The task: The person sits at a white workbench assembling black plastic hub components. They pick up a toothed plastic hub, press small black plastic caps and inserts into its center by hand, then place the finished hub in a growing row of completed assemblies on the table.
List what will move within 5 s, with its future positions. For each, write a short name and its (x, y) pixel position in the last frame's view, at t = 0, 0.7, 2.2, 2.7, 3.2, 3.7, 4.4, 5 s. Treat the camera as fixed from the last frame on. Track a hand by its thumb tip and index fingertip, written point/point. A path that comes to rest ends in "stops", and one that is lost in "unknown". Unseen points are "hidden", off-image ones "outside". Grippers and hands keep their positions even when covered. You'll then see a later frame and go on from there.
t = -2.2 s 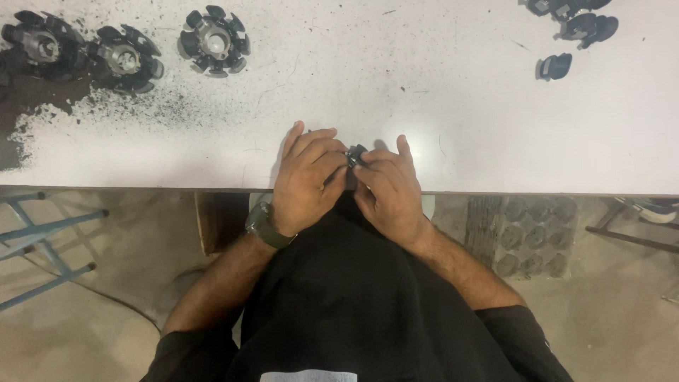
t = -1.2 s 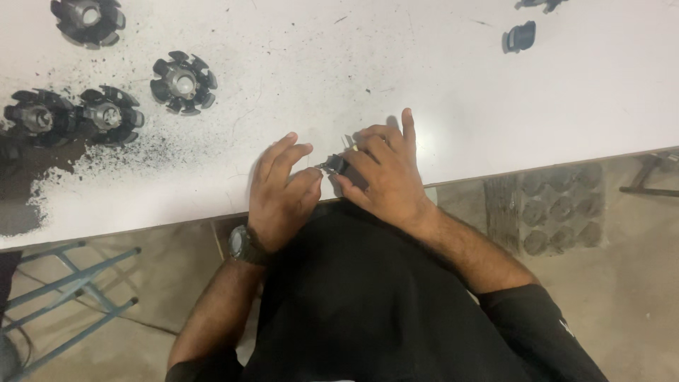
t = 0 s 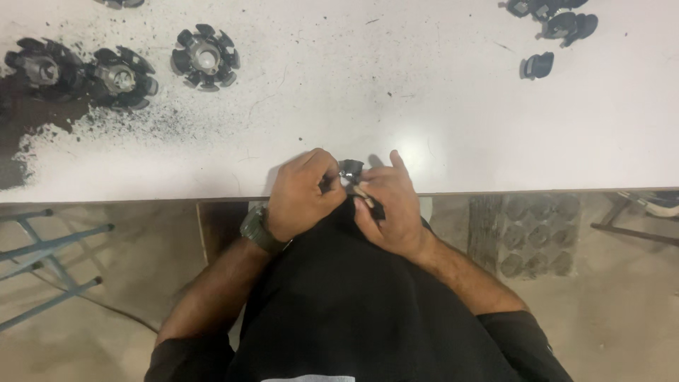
small blade tool with tan grip: (361, 193) (364, 190) (433, 125) (388, 143) (379, 185) (385, 182) (420, 130) (374, 168)
small black plastic cap: (350, 171) (354, 170) (397, 107) (370, 159) (373, 161) (380, 158) hidden hidden
black toothed hub: (206, 57) (206, 57) (206, 57) (206, 57) (206, 57) (206, 57) (262, 88) (341, 171)
left hand: (337, 178)/(329, 176) (342, 181)/(334, 176) (419, 116)/(386, 113) (357, 180)/(360, 151) (360, 169)/(353, 165) (365, 167)/(361, 166) (298, 115)/(263, 44) (350, 180)/(338, 157)
right hand: (358, 195)/(361, 183) (362, 193)/(364, 187) (413, 158)/(428, 136) (372, 175)/(384, 153) (375, 186)/(382, 174) (389, 171)/(389, 158) (421, 141)/(432, 123) (372, 171)/(380, 156)

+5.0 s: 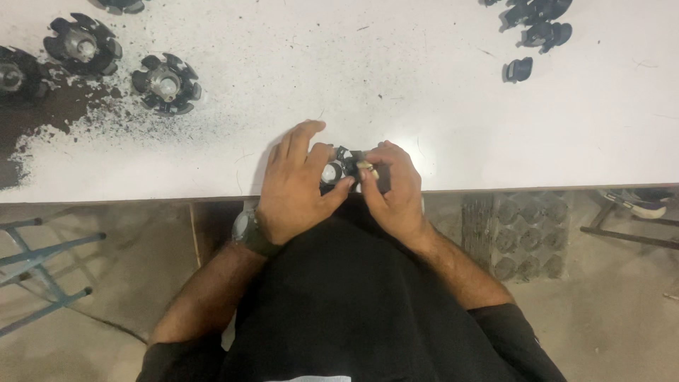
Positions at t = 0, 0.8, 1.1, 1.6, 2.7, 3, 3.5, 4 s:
small blade tool with tan grip: (366, 168) (359, 180) (361, 178) (354, 177) (362, 170) (362, 167) (363, 164) (355, 176)
left hand: (344, 179)/(331, 157) (335, 172)/(329, 156) (333, 168)/(330, 160) (336, 169)/(332, 163) (331, 160)/(323, 146) (329, 161)/(327, 146) (327, 165)/(332, 151) (326, 166)/(325, 156)
right hand: (364, 171)/(371, 156) (353, 179)/(357, 166) (352, 178)/(353, 167) (350, 176)/(351, 165) (355, 166)/(359, 159) (354, 166)/(358, 158) (355, 166)/(357, 156) (348, 178)/(350, 166)

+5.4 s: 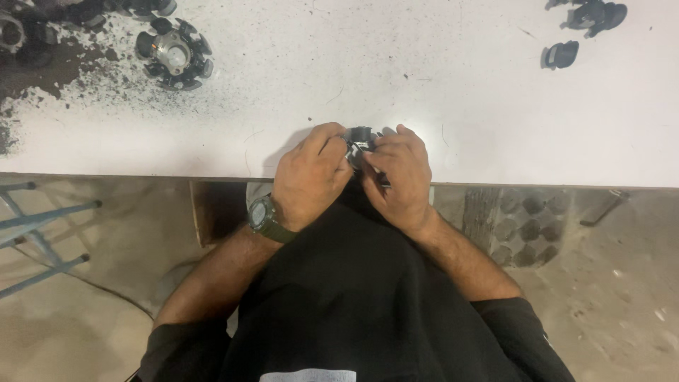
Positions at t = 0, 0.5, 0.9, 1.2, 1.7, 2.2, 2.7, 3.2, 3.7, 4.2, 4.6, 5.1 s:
small blade tool with tan grip: (370, 161) (374, 156) (455, 116) (483, 101) (372, 141) (377, 148) (368, 154) (366, 151) (369, 151) (375, 152) (376, 155) (370, 153)
black toothed hub: (359, 154) (363, 151) (437, 117) (464, 100) stops
black toothed hub: (174, 54) (174, 54) (195, 52) (326, 127) (336, 139) (340, 142) stops
left hand: (341, 157)/(342, 145) (336, 149)/(333, 135) (237, 78)/(165, 19) (344, 160)/(318, 78) (325, 144)/(319, 139) (347, 145)/(343, 125) (342, 144)/(339, 132) (343, 143)/(338, 139) (342, 145)/(338, 135) (346, 141)/(345, 131) (346, 140)/(343, 130) (343, 137)/(339, 129)
right hand: (366, 162)/(369, 156) (375, 155)/(375, 150) (450, 121)/(457, 113) (475, 107)/(484, 99) (366, 140)/(368, 130) (372, 149)/(379, 136) (362, 153)/(365, 141) (361, 152)/(364, 140) (363, 151)/(366, 138) (367, 150)/(374, 139) (368, 153)/(377, 142) (365, 151)/(368, 141)

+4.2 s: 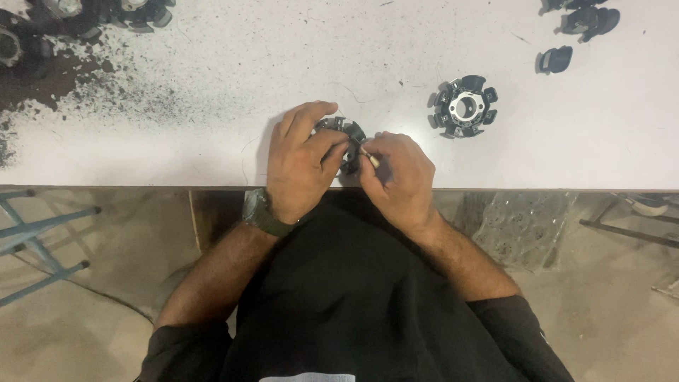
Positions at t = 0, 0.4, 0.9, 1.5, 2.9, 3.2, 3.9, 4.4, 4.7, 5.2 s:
small blade tool with tan grip: (371, 158) (373, 161) (367, 159) (381, 157) (365, 165) (363, 159) (472, 112) (518, 89) (378, 155) (349, 159)
black toothed hub: (464, 106) (464, 106) (464, 106) (464, 106) (464, 106) (464, 106) (509, 76) (560, 61) stops
black toothed hub: (338, 146) (340, 146) (339, 146) (339, 150) (350, 154) (357, 154) (456, 114) (503, 97) stops
black toothed hub: (138, 5) (138, 5) (138, 5) (138, 5) (138, 5) (138, 5) (244, 96) (316, 157) (318, 151) (312, 148)
left hand: (343, 148)/(341, 138) (342, 147)/(340, 137) (339, 144)/(335, 136) (330, 145)/(321, 131) (332, 159)/(334, 143) (344, 165)/(343, 144) unknown
right hand: (363, 156)/(370, 146) (365, 160)/(373, 148) (361, 158)/(364, 148) (369, 154)/(375, 146) (357, 161)/(360, 154) (357, 159)/(361, 153) (465, 113)/(473, 109) (513, 98)/(525, 93) (381, 158)/(390, 146) (345, 159)/(343, 146)

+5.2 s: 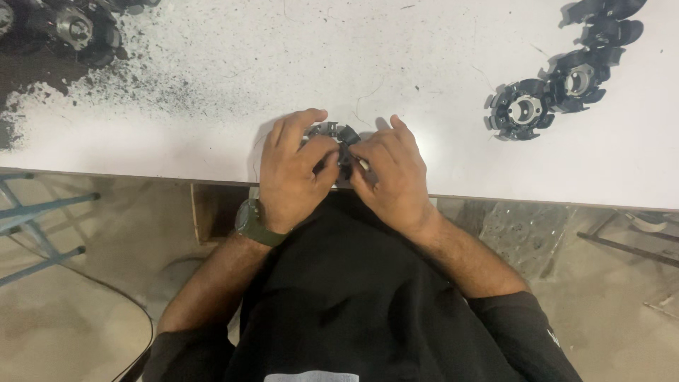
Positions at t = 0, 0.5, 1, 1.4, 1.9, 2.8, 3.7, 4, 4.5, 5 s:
small blade tool with tan grip: (361, 162) (361, 160) (362, 160) (363, 152) (363, 153) (357, 168) (483, 130) (481, 131) (406, 154) (351, 150)
black toothed hub: (332, 153) (330, 151) (329, 155) (329, 153) (331, 153) (338, 158) (466, 130) stops
black toothed hub: hidden hidden hidden hidden hidden hidden outside (306, 95) (317, 144) (317, 147)
left hand: (333, 155)/(333, 145) (333, 149)/(329, 145) (325, 148)/(317, 136) (320, 143)/(319, 132) (319, 143)/(318, 134) (321, 156)/(320, 146) outside (282, 117)/(330, 104) (334, 159)/(323, 134) (317, 150)/(310, 137)
right hand: (356, 162)/(356, 149) (356, 161)/(358, 148) (357, 159)/(359, 147) (356, 150)/(361, 140) (354, 153)/(359, 142) (349, 165)/(351, 156) (474, 130)/(485, 122) (475, 133)/(485, 124) (402, 157)/(415, 145) (346, 158)/(351, 137)

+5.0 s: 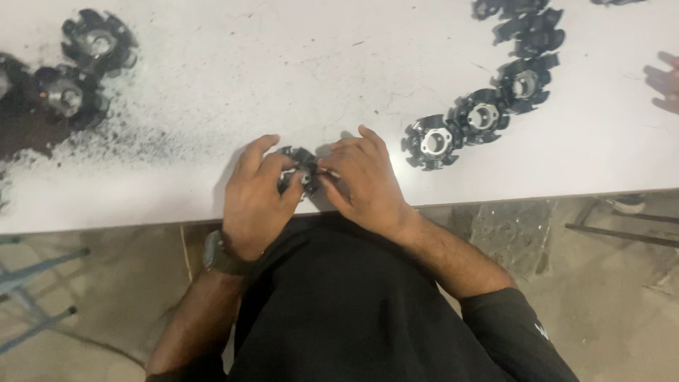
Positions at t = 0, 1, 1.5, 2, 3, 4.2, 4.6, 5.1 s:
small blade tool with tan grip: (328, 173) (330, 154) (330, 154) (330, 154) (339, 140) (329, 185) stops
black toothed hub: (296, 174) (268, 199) (272, 200) (276, 200) (301, 170) (305, 179) stops
bunch of black plastic caps: (525, 23) outside hidden hidden hidden hidden hidden hidden
left hand: (296, 177)/(288, 165) (279, 203)/(260, 178) (292, 180)/(277, 148) (289, 202)/(269, 177) (308, 178)/(298, 162) (310, 188)/(303, 179) (307, 179)/(301, 178) (309, 182)/(303, 178)
right hand: (325, 181)/(326, 161) outside unknown

